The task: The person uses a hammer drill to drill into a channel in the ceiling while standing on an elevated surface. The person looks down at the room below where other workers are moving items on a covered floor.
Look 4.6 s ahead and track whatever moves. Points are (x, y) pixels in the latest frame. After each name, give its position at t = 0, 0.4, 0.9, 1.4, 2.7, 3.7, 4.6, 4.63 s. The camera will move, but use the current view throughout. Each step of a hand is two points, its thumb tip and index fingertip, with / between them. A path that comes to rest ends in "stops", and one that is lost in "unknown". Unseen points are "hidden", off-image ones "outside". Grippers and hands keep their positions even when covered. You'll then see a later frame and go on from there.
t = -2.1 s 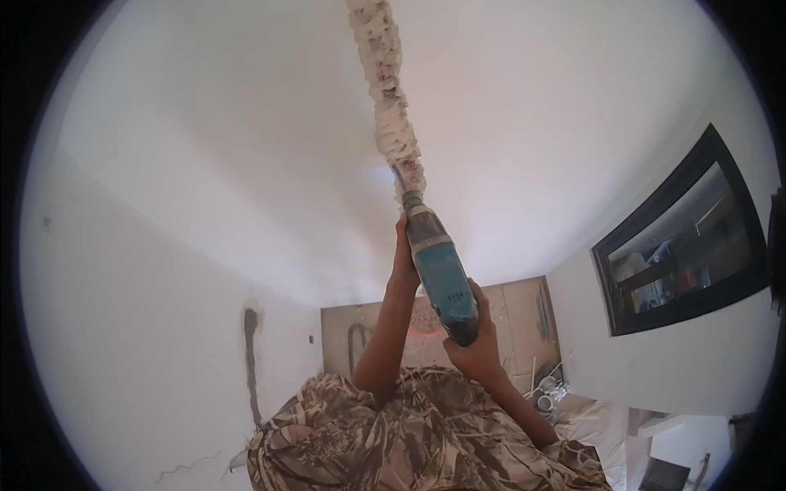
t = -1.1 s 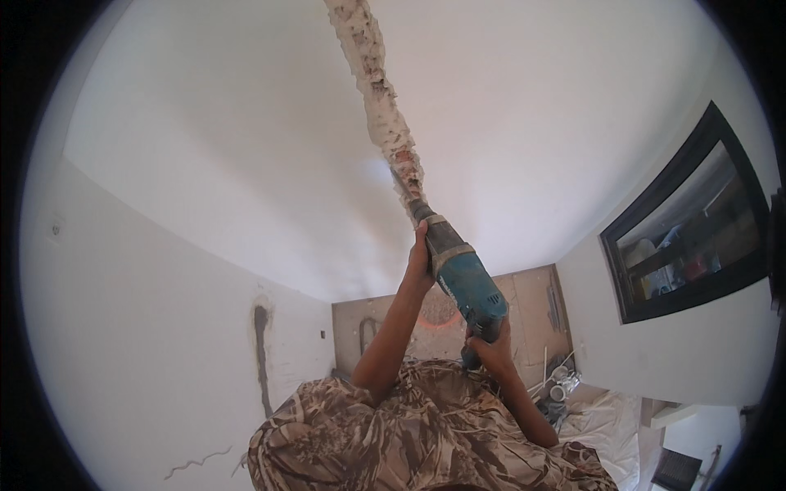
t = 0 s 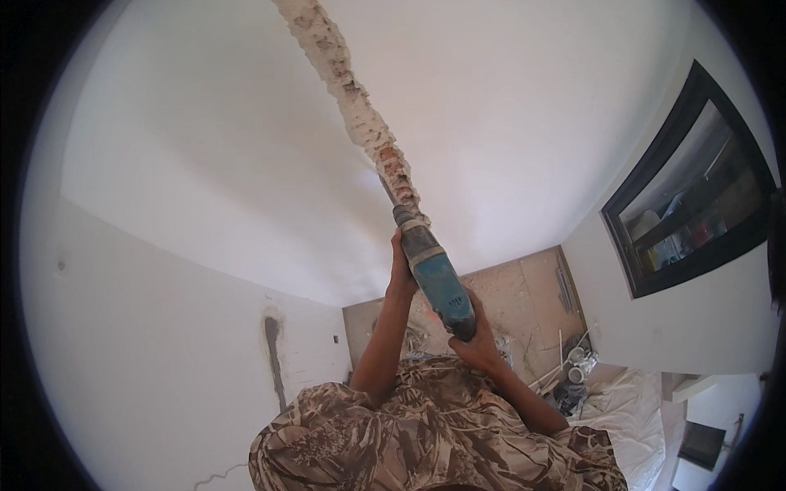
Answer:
teal Makita hammer drill: (432, 269) (419, 250) (443, 262) (442, 253) (444, 257) (429, 192) (408, 129) (401, 125)
left hand: (396, 228)/(426, 229) (388, 215)/(419, 217) (405, 221)/(432, 221) (405, 211)/(430, 213) (397, 212)/(427, 211) (377, 160)/(409, 151) (362, 128)/(394, 108) (358, 128)/(390, 106)
right hand: (454, 337)/(465, 287) (437, 317)/(447, 265) (468, 333)/(478, 282) (461, 319)/(477, 268) (467, 338)/(488, 272) (443, 262)/(469, 189) (397, 151)/(421, 90) (387, 146)/(410, 86)

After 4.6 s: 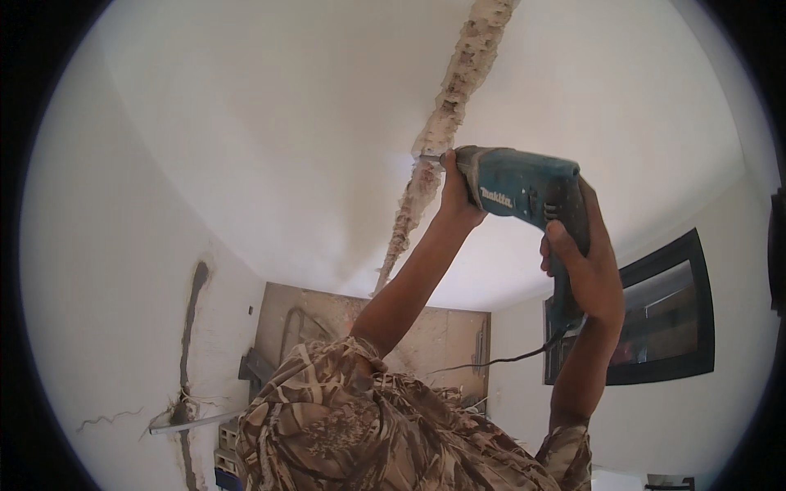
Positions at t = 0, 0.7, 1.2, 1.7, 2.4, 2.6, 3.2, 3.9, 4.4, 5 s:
teal Makita hammer drill: (513, 185) (489, 275) (471, 291) (500, 247) (470, 275) (462, 267) (484, 211) (470, 284) (453, 242) (454, 268)
left hand: (448, 149)/(486, 150) (447, 213)/(481, 220) (449, 224)/(473, 236) (457, 193)/(485, 203) (436, 217)/(461, 226) (430, 216)/(453, 225) (434, 178)/(466, 178) (434, 233)/(459, 242) (421, 196)/(445, 202) (418, 227)/(448, 230)
right hand: (551, 221)/(566, 179) (491, 344)/(532, 303) (456, 363)/(506, 336) (501, 320)/(543, 290) (465, 341)/(503, 307) (459, 330)/(496, 298) (500, 252)/(525, 208) (472, 330)/(504, 300) (453, 282)/(485, 246) (453, 307)/(481, 271)

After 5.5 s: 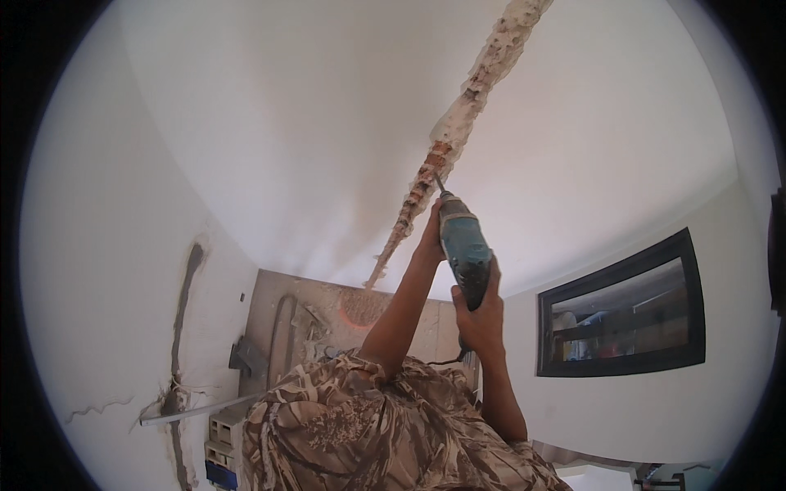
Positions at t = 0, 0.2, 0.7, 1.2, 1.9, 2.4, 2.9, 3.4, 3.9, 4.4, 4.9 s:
teal Makita hammer drill: (463, 239) (460, 233) (489, 229) (469, 283) (472, 274) (443, 236) (431, 325) (408, 370) (381, 387) (385, 400) (382, 398)
left hand: (437, 198)/(463, 205) (435, 190)/(460, 197) (448, 192)/(474, 196) (452, 233)/(454, 243) (454, 224)/(455, 235) (417, 205)/(437, 214) (397, 298)/(420, 302) (360, 336)/(389, 342) (369, 373)/(361, 361) (366, 406)/(357, 369) (354, 376)/(359, 383)
right hand: (458, 292)/(494, 255) (458, 279)/(492, 243) (494, 270)/(521, 239) (466, 331)/(482, 310) (474, 324)/(485, 303) (459, 291)/(484, 248) (458, 372)/(468, 331) (434, 361)/(407, 372) (399, 382)/(387, 375) (402, 410)/(390, 383) (397, 417)/(394, 387)

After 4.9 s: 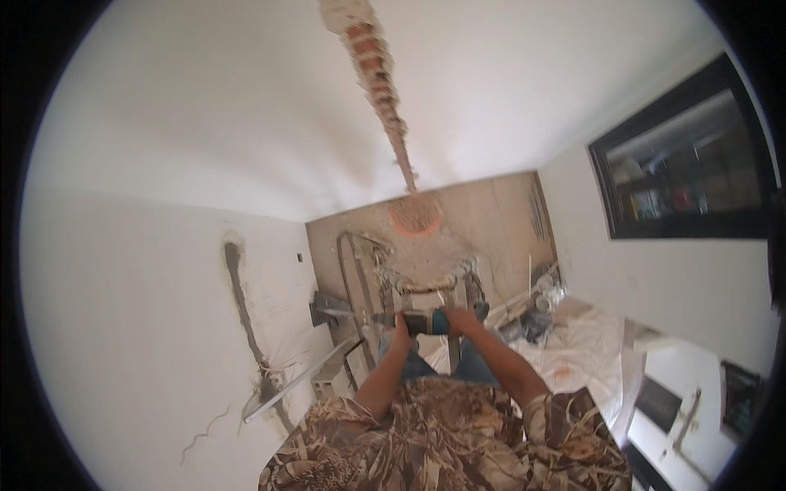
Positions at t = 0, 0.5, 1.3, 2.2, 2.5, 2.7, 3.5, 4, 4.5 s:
teal Makita hammer drill: (434, 322) (431, 320) (441, 309) (449, 289) (452, 293) (451, 297) (452, 293) (467, 256) (358, 290)
left hand: (399, 308)/(409, 311) (412, 322)/(401, 311) (386, 288)/(386, 288) (387, 290)/(382, 290) (391, 285)/(387, 284) (386, 291)/(386, 294) (393, 303)/(391, 305) (381, 293)/(387, 291) (309, 313)/(321, 270)
right hand: (452, 341)/(442, 308) (449, 338)/(438, 307) (446, 320)/(443, 281) (462, 321)/(467, 285) (462, 326)/(467, 288) (466, 333)/(474, 289) (478, 333)/(483, 279) (501, 272)/(478, 220) (414, 307)/(347, 240)

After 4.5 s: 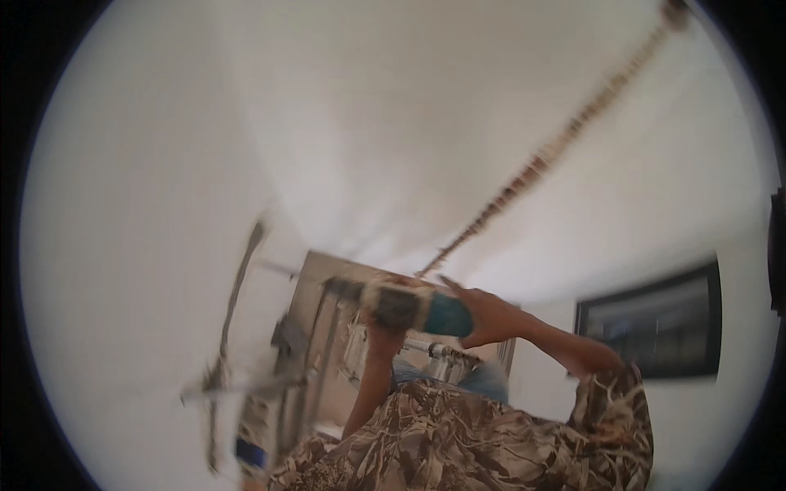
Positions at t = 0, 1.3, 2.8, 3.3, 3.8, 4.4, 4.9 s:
teal Makita hammer drill: (427, 312) (576, 283) (579, 253) (582, 234) (591, 262) (601, 234) (647, 186)
left hand: (371, 310)/(394, 286) (581, 218)/(586, 243) (574, 193)/(582, 216) (572, 176)/(581, 199) (583, 197)/(591, 218) (585, 175)/(597, 196) (604, 148)/(624, 160)
right hand: (466, 340)/(449, 272) (540, 348)/(579, 331) (561, 311)/(591, 292) (574, 280)/(608, 261) (579, 311)/(602, 295) (590, 286)/(621, 269) (670, 217)/(677, 195)

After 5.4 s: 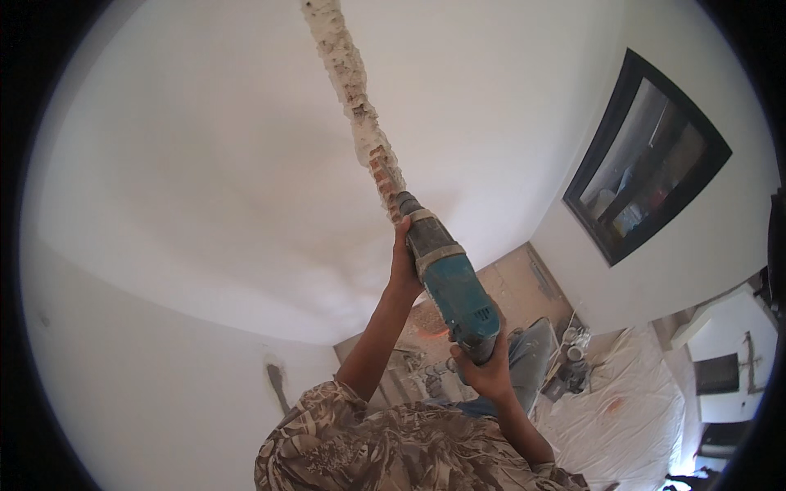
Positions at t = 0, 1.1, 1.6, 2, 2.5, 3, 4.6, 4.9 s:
teal Makita hammer drill: (448, 277) (404, 272) (425, 330) (425, 348) (470, 357) (466, 354) (464, 376) (458, 364)
left hand: (405, 218)/(432, 224) (397, 279)/(403, 275) (411, 291)/(414, 282) (400, 296)/(404, 284) (486, 328)/(485, 305) (489, 320)/(487, 308) (492, 368)/(483, 350) (486, 358)/(473, 331)
right hand: (454, 348)/(483, 303) (410, 341)/(446, 296) (425, 382)/(454, 349) (426, 402)/(439, 371) (452, 388)/(481, 354) (533, 380)/(542, 379) (509, 411)/(509, 412) (496, 419)/(497, 419)

